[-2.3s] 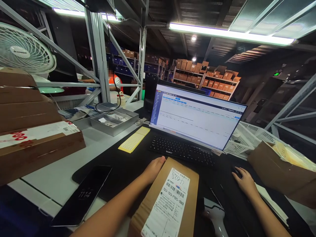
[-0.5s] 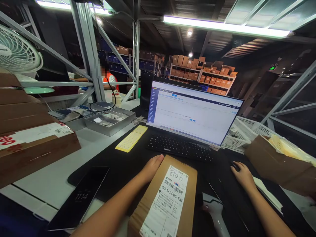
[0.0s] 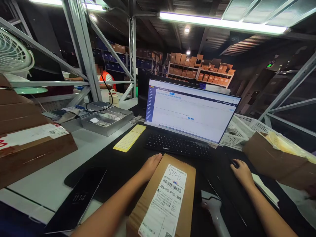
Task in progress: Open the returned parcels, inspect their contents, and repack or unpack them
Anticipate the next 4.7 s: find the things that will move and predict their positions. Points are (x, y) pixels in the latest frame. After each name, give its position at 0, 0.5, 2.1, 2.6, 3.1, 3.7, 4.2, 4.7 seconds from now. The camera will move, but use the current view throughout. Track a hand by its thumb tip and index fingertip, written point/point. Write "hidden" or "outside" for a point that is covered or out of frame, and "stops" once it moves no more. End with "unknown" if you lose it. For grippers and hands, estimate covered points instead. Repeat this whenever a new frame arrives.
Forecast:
brown cardboard parcel with white label: (164, 197) (164, 198) (176, 197) (174, 198) (172, 200) (170, 201) stops
left hand: (162, 153)/(163, 164) (162, 153)/(164, 164) (171, 162)/(174, 165) (173, 162)/(174, 167) (171, 160)/(172, 164) stops

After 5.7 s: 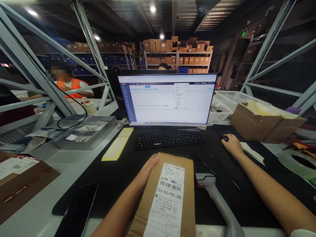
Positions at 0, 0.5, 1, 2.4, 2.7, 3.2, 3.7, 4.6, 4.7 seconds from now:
brown cardboard parcel with white label: (166, 196) (166, 196) (166, 197) (170, 193) (170, 193) (170, 193) (170, 194) (149, 174) (157, 174)
left hand: (159, 156)/(164, 158) (159, 155)/(164, 158) (159, 156)/(164, 158) (157, 157)/(162, 159) (157, 157)/(162, 160) (157, 157)/(162, 159) (157, 157)/(162, 160) (119, 168)/(122, 149) (132, 174)/(129, 146)

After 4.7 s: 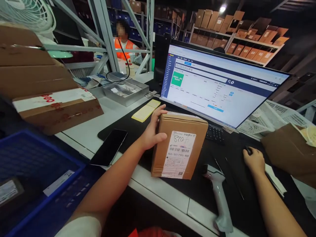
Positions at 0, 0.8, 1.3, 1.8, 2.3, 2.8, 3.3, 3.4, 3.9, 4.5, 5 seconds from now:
brown cardboard parcel with white label: (179, 146) (160, 162) (166, 166) stops
black marker pen: (218, 166) hidden hidden hidden (200, 233) (180, 203) (179, 203) (181, 203) (184, 206) stops
left hand: (167, 135)/(168, 112) (151, 157)/(153, 151) (127, 197)/(134, 169) outside (153, 236)/outside (153, 233)/outside (153, 228)/(155, 234) (153, 228)/(156, 234) (154, 226)/(157, 231) stops
right hand: (244, 149)/(247, 147) (215, 150)/(218, 152) (225, 147)/(224, 145) unknown

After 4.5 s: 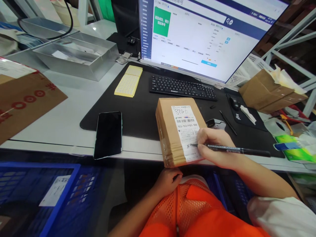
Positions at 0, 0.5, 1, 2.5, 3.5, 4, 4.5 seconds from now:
black marker pen: (232, 150) (233, 150) (232, 150) (240, 150) (241, 148) (242, 147) (244, 147)
right hand: (199, 148)/(206, 150) (200, 148)/(208, 152) (200, 150)/(205, 153) (208, 148)/(213, 151) (210, 147)/(214, 150) (210, 145)/(215, 148) (212, 144)/(218, 147)

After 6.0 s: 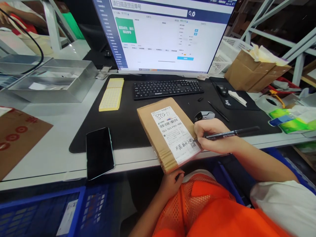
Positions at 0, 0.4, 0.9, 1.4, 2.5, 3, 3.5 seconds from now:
black marker pen: (228, 134) (234, 98) (248, 138) (267, 193) (308, 187) (254, 174) (256, 125)
small black pen cap: (200, 99) (200, 99) (211, 126) (229, 173) (259, 180) (232, 176) (240, 119)
left hand: (182, 174)/(185, 174) (182, 173)/(185, 175) (192, 178)/(195, 180) (232, 180)/(230, 189) (261, 180)/(249, 180) (239, 179)/(230, 181) (195, 195)/(197, 184)
right hand: (200, 139)/(203, 141) (215, 93)/(210, 95) unknown

